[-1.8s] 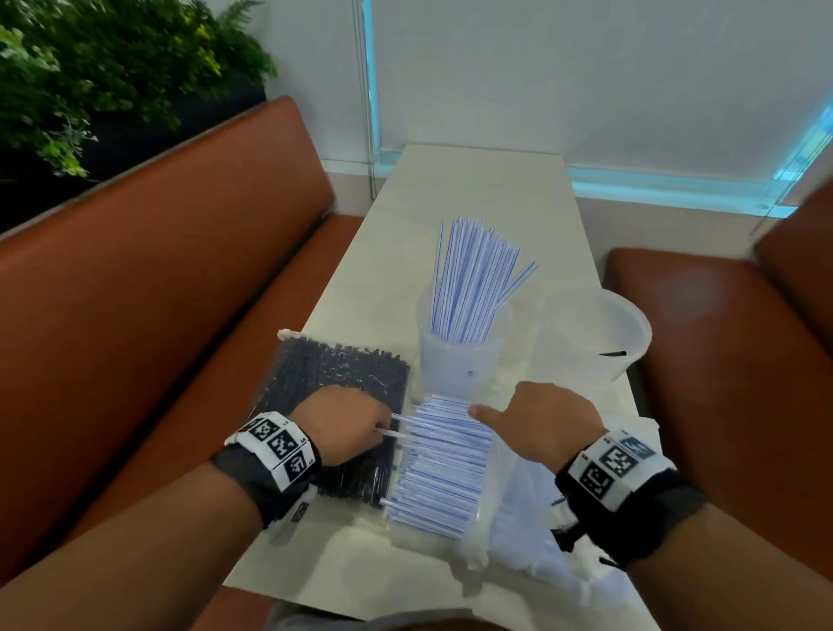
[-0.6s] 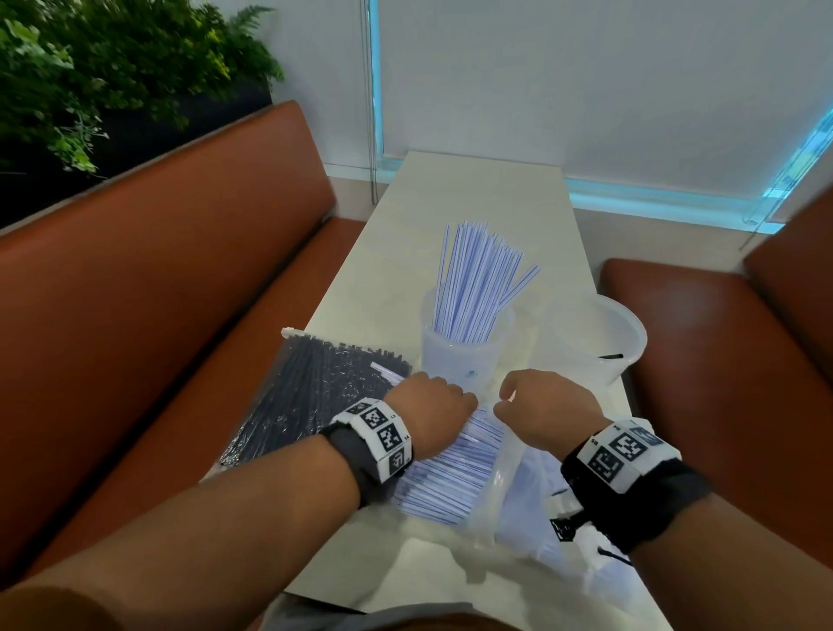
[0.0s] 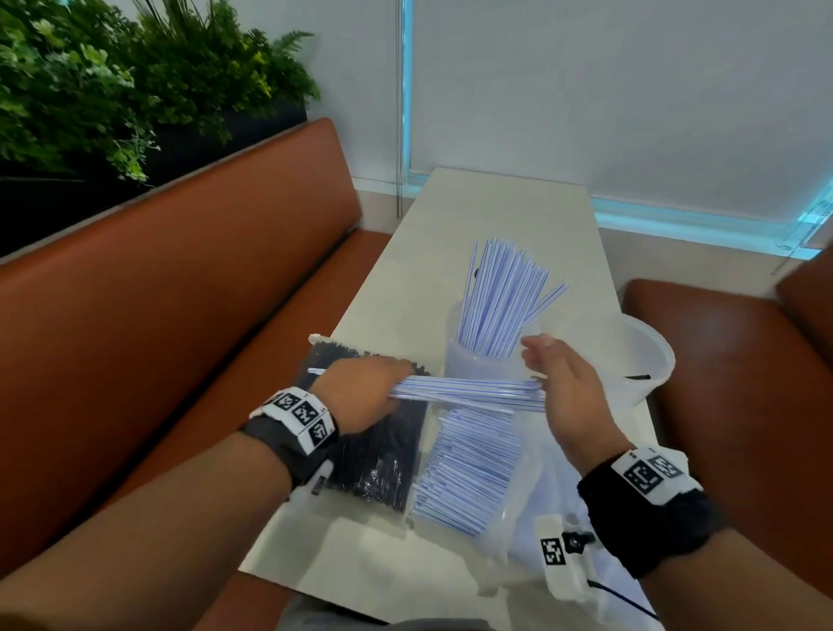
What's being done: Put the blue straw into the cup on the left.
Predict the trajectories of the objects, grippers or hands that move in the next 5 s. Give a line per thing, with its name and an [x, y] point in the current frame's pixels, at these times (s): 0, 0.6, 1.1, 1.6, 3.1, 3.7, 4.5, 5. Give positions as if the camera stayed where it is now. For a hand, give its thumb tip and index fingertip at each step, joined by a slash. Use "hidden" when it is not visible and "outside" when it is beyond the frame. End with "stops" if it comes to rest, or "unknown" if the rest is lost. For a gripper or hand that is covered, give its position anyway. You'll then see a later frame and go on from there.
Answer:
bunch of blue striped straws: [432, 388] [475, 323] [463, 263] [473, 266] [500, 305] [517, 313] [495, 312] [499, 313]
left hand: [402, 396]/[403, 386] [492, 334]/[493, 327] [498, 257]/[483, 250] [503, 264]/[493, 256] [530, 268]/[511, 239] [589, 321]/[572, 286] [524, 264]/[530, 239] [528, 287]/[536, 242]
right hand: [542, 342]/[513, 347] [596, 325]/[545, 340] [576, 326]/[525, 334] [486, 358]/[500, 365] [489, 369]/[499, 372] [488, 370]/[493, 368] [488, 369]/[500, 373] [490, 369]/[500, 370]

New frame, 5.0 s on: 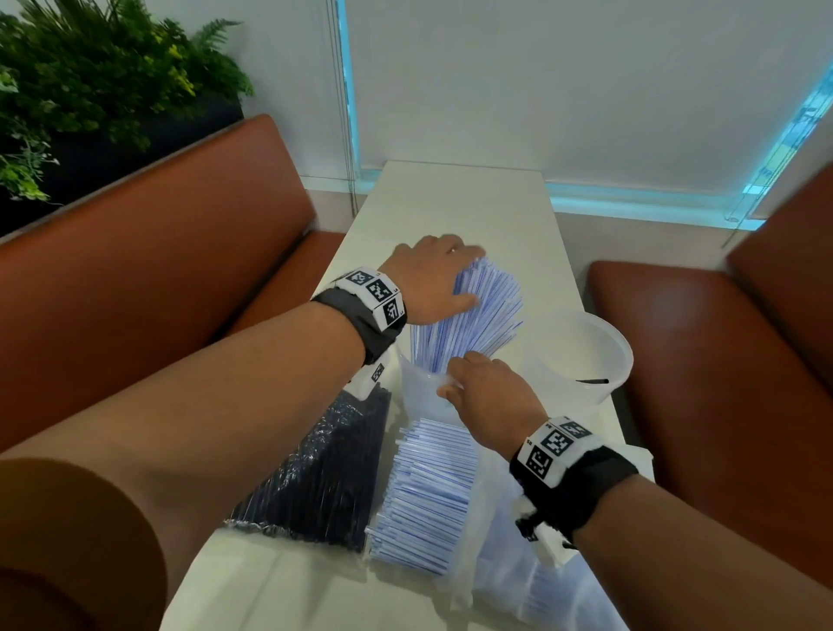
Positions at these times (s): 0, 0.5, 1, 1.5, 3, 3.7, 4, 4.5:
bunch of blue striped straws: [449, 323] [469, 322] [445, 318] [445, 329] hidden hidden hidden hidden
bunch of blue striped straws: hidden hidden hidden hidden hidden [402, 424] [360, 407] [415, 402]
left hand: [477, 293]/[482, 243] [513, 348]/[501, 244] [476, 276]/[466, 233] [485, 299]/[479, 248] [469, 479]/[469, 470] [401, 438]/[401, 426] [329, 407]/[330, 409] [458, 407]/[458, 392]
right hand: [443, 385]/[455, 385] [444, 387]/[452, 385] [443, 386]/[454, 387] [443, 386]/[450, 383] [496, 439]/[508, 457] [503, 432]/[521, 445] [497, 372]/[508, 403] [522, 334]/[481, 364]

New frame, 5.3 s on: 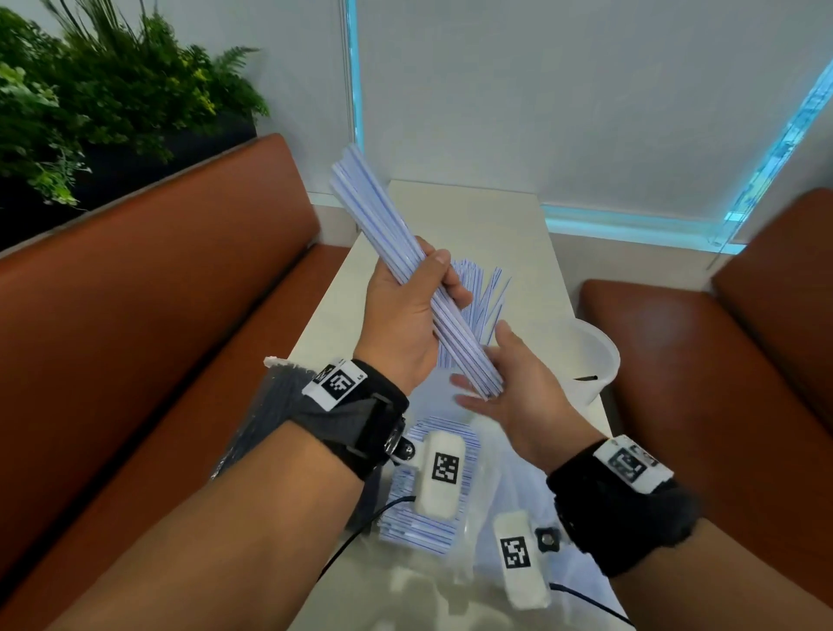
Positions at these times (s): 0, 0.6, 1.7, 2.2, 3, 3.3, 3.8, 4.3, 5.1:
bunch of blue striped straws: [422, 273] [389, 229] [435, 325] hidden hidden hidden hidden hidden hidden
bunch of blue striped straws: hidden hidden hidden hidden hidden [474, 458] [388, 418] [428, 397] [421, 297]
left hand: [448, 259]/[435, 264] [388, 187]/[386, 189] [432, 299]/[401, 269] [398, 428]/[416, 420] [470, 471]/[467, 453] [468, 460]/[471, 441] [375, 418]/[375, 412] [413, 407]/[418, 386] [445, 284]/[435, 283]
right hand: [495, 323]/[462, 347] [437, 383]/[449, 353] [442, 376]/[454, 381] [471, 429]/[517, 438] [486, 428]/[508, 443] [488, 425]/[508, 440] [498, 421]/[496, 419] [530, 345]/[495, 362] [502, 341]/[452, 358]

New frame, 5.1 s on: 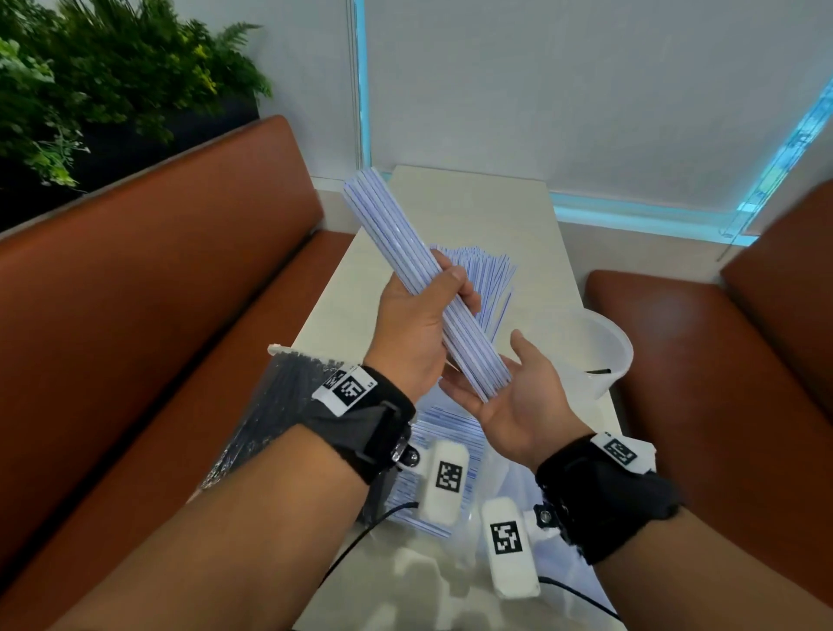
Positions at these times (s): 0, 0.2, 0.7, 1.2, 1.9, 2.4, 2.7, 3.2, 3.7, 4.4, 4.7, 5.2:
bunch of blue striped straws: [431, 286] [430, 283] [429, 276] [403, 270] [433, 307] [429, 307] [429, 307] [429, 307] [429, 307] [429, 307] [429, 307] hidden
bunch of blue striped straws: hidden hidden hidden hidden hidden hidden hidden [448, 429] [391, 403] [418, 387] [423, 385] [431, 296]
left hand: [457, 272]/[447, 272] [455, 266]/[444, 268] [448, 248]/[438, 245] [412, 237]/[410, 244] [448, 306]/[426, 288] [468, 435]/[462, 424] [477, 472]/[477, 436] [435, 432]/[443, 424] [355, 406]/[362, 396] [396, 393]/[398, 380] [446, 391]/[451, 373] [455, 277]/[444, 268]
right hand: [513, 333]/[460, 349] [510, 334]/[463, 347] [447, 361]/[465, 374] [443, 367]/[459, 377] [442, 364]/[449, 364] [488, 432]/[509, 433] [496, 424]/[516, 430] [493, 413]/[493, 391] [517, 360]/[495, 375] [523, 342]/[497, 350] [515, 336]/[485, 360] [514, 334]/[459, 355]

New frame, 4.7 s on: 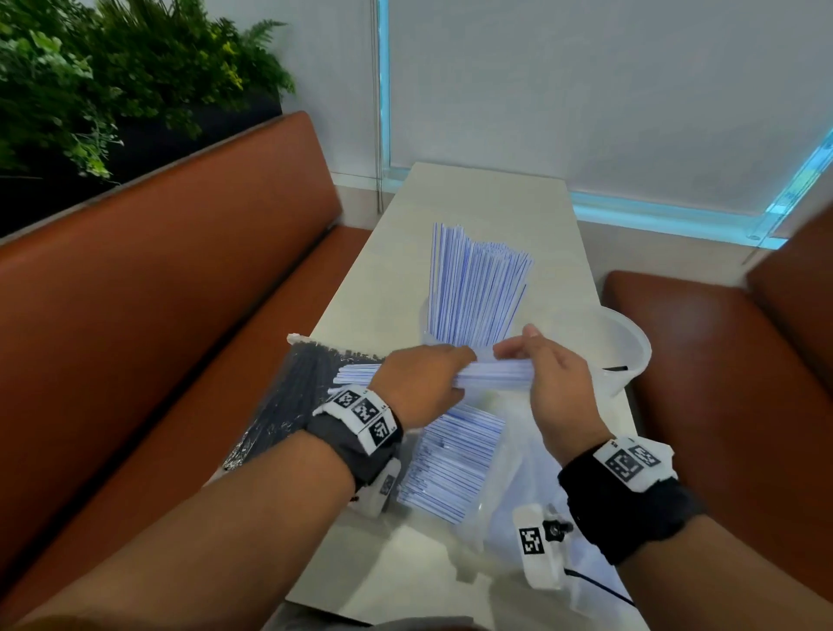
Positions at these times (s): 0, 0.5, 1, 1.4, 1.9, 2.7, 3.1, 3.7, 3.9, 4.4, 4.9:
bunch of blue striped straws: [439, 376] [450, 288] [443, 273] [399, 208] [429, 281] [449, 295] [459, 302] hidden hidden hidden hidden
left hand: [461, 383]/[467, 366] [474, 268]/[464, 260] [473, 273]/[463, 265] [414, 180]/[404, 179] [444, 268]/[434, 278] [549, 297]/[514, 218] [503, 256]/[484, 232] [503, 251]/[476, 197] [480, 279]/[459, 278] [489, 465]/[488, 440] [442, 424]/[450, 417]
right hand: [532, 330]/[501, 352] [531, 328]/[475, 348] [450, 373]/[466, 368] [456, 362]/[470, 332] [458, 359]/[472, 368] [458, 358]/[468, 365] [458, 358]/[470, 366] [471, 358]/[481, 352] [489, 409]/[529, 400] [515, 416]/[512, 410] [514, 407]/[503, 384]

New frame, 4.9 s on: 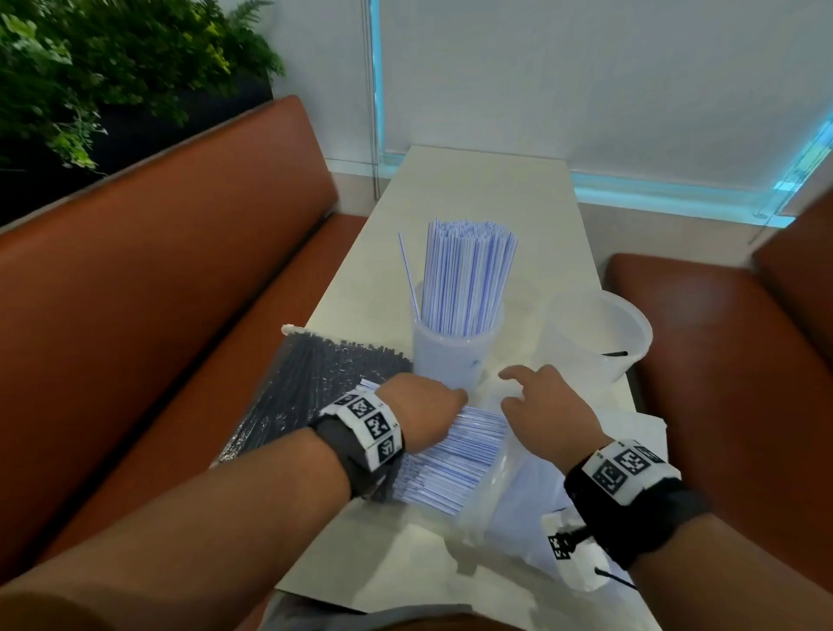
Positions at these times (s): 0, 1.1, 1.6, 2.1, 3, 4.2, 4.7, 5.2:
bunch of blue striped straws: [449, 414] [441, 299] [437, 303] [445, 267] [439, 279] hidden hidden hidden
left hand: [439, 413]/[447, 407] [460, 298]/[458, 294] [450, 269]/[441, 266] [456, 235]/[455, 232] [466, 232]/[406, 194] [473, 269]/[468, 275] [490, 458]/[485, 427] [467, 423]/[474, 415]
right hand: [511, 395]/[501, 371] [546, 329]/[508, 345] [521, 338]/[479, 356] [461, 354]/[485, 362] [457, 348]/[463, 351] [484, 383]/[523, 383] [511, 411]/[520, 422] [508, 399]/[514, 375]

